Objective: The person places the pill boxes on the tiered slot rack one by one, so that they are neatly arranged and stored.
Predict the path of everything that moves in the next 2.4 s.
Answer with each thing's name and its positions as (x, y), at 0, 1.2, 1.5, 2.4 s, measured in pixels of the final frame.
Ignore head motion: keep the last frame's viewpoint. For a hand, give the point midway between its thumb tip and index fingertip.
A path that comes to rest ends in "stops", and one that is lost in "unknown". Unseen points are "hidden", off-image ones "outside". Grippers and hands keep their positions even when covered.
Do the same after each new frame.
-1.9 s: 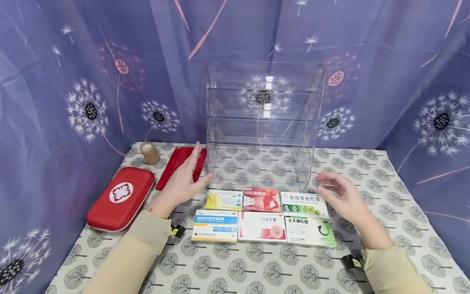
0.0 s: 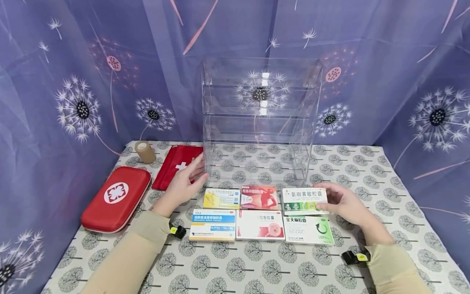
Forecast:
white pill box with green picture strip: (305, 201) (294, 138) (283, 101) (254, 53)
right hand: (318, 197) (318, 138) (307, 104) (279, 52)

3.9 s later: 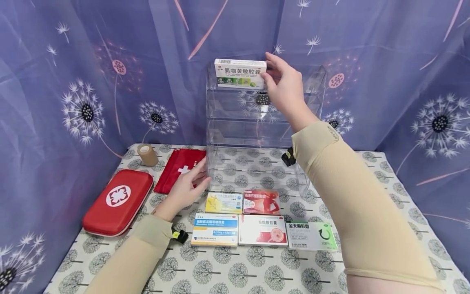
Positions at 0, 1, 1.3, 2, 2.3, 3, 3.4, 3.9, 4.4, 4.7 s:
right hand: (266, 63) (285, 112) (292, 146) (298, 189) (302, 213) (309, 236) (310, 236) (310, 233) (315, 225) (320, 222)

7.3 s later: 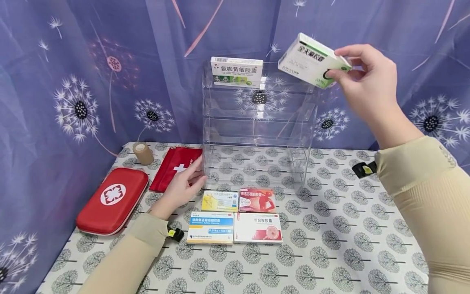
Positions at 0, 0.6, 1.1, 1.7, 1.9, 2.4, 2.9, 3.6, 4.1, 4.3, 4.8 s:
white and green pill box with ring logo: (314, 62) (306, 45) (299, 59) (295, 70) (294, 72) stops
right hand: (334, 65) (325, 44) (315, 54) (310, 63) (309, 65) (307, 66) (307, 66) (312, 72) (299, 107) (292, 122) (274, 164)

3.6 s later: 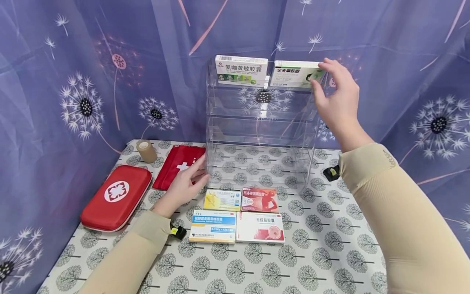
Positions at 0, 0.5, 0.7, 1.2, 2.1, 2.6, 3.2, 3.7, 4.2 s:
right hand: (317, 72) (304, 107) (297, 122) (277, 164) (272, 195) (273, 198) (271, 202) (271, 204) (274, 198)

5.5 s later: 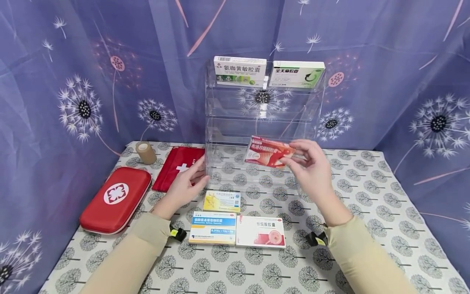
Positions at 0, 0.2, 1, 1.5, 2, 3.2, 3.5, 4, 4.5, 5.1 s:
red pill box: (269, 153) (268, 134) (257, 96) (246, 93) (238, 100) (235, 103) stops
right hand: (289, 152) (288, 135) (276, 96) (263, 91) (254, 97) (256, 98) (263, 101) (264, 118) (263, 137) (262, 176)

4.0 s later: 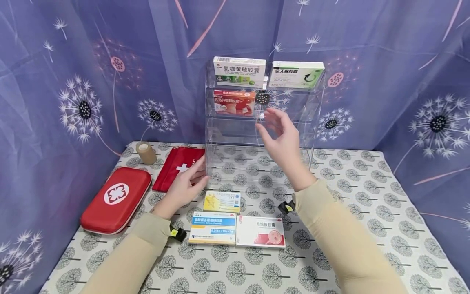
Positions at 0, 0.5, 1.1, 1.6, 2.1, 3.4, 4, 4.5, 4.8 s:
white pill box with red band and pink circle: (261, 232) (261, 232) (261, 232) (261, 232) (261, 232) (264, 230) (269, 227) (281, 190) (287, 167)
right hand: (264, 118) (262, 138) (262, 176) (265, 203) (267, 221) (271, 231) (280, 222) (297, 191) (305, 169)

